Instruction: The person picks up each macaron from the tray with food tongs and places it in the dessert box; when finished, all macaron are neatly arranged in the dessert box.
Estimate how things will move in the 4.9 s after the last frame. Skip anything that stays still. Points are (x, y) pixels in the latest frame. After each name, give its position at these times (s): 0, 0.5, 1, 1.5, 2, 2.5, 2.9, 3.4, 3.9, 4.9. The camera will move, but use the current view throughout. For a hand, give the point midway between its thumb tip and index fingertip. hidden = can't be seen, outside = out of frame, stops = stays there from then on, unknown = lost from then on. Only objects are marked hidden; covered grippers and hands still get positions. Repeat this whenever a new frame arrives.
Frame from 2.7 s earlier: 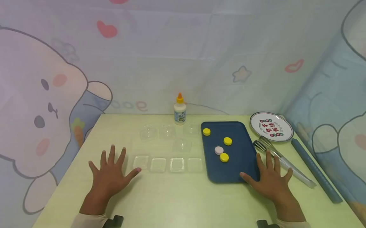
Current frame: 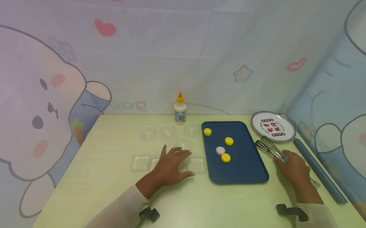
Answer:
metal food tongs: (285, 161) (286, 161) (281, 156) (265, 154) (257, 151) (254, 152) (254, 152) (255, 152) (254, 152) (234, 162)
yellow macaron: (229, 141) (229, 141) (229, 141) (229, 141) (229, 141) (229, 141) (229, 141) (230, 141) (229, 140) (204, 154)
right hand: (272, 152) (272, 154) (268, 148) (253, 147) (245, 146) (242, 147) (242, 147) (243, 148) (242, 146) (223, 157)

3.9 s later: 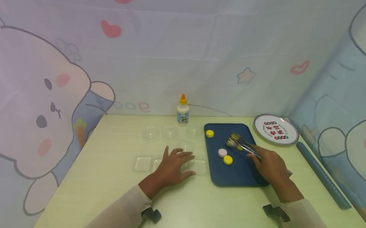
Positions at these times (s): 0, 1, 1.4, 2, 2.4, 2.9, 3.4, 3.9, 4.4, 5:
metal food tongs: (257, 154) (236, 164) (231, 167) (228, 170) (228, 170) (227, 170) (236, 165) (243, 158) (242, 148) (238, 145)
yellow macaron: (232, 142) (206, 155) (201, 160) (199, 165) stops
left hand: (193, 161) (193, 161) (193, 161) (193, 161) (193, 161) (193, 162) (184, 158) (177, 160) stops
right hand: (244, 148) (225, 159) (220, 163) (216, 166) (216, 166) (215, 166) (224, 160) (231, 152) (231, 143) (227, 140)

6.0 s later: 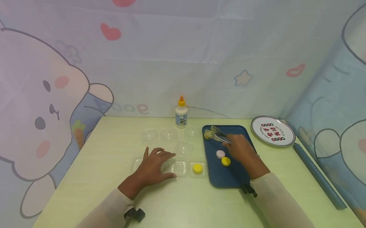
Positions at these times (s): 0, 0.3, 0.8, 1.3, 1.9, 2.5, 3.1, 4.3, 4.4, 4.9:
metal food tongs: (230, 143) (229, 143) (229, 142) (233, 144) (234, 149) (225, 157) (213, 165) (205, 168) (205, 169) (211, 167)
yellow macaron: (208, 135) (208, 134) (208, 134) (210, 134) (209, 137) (197, 147) (184, 158) (179, 166) stops
right hand: (221, 141) (219, 140) (219, 139) (222, 139) (223, 143) (213, 152) (202, 161) (195, 165) (195, 165) (200, 162)

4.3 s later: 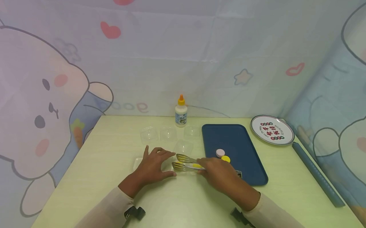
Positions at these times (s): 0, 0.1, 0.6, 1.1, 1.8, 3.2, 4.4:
metal food tongs: (205, 167) (205, 168) (211, 166) (228, 163) (249, 164) (255, 169) (257, 169)
right hand: (195, 164) (195, 164) (200, 161) (216, 157) (236, 158) (242, 162) (242, 163)

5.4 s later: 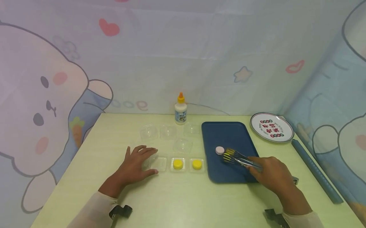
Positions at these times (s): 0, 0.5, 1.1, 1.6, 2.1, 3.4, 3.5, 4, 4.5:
metal food tongs: (257, 167) (258, 164) (240, 152) (219, 152) (202, 153) (184, 159) (184, 159) (185, 158) (192, 155)
yellow macaron: (227, 157) (225, 154) (209, 145) (189, 147) (173, 151) (159, 160) stops
left hand: (158, 158) (158, 158) (158, 158) (158, 158) (158, 157) (157, 155) (157, 155) (158, 155) (151, 154)
right hand: (242, 161) (242, 158) (227, 149) (209, 148) (193, 151) (176, 158) (176, 158) (176, 157) (182, 153)

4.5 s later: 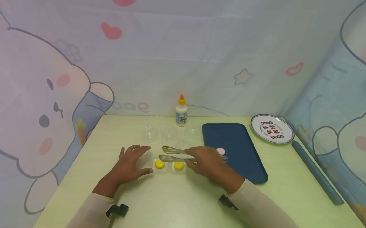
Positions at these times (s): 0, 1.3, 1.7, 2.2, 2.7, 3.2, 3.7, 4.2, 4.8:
metal food tongs: (193, 156) (232, 155) (245, 157) (248, 159) (249, 159) (248, 161) (247, 161) (247, 161) (244, 156)
left hand: (152, 155) (142, 155) stops
right hand: (183, 154) (220, 150) (233, 151) (235, 154) (237, 153) (235, 155) (234, 156) (234, 155) (231, 151)

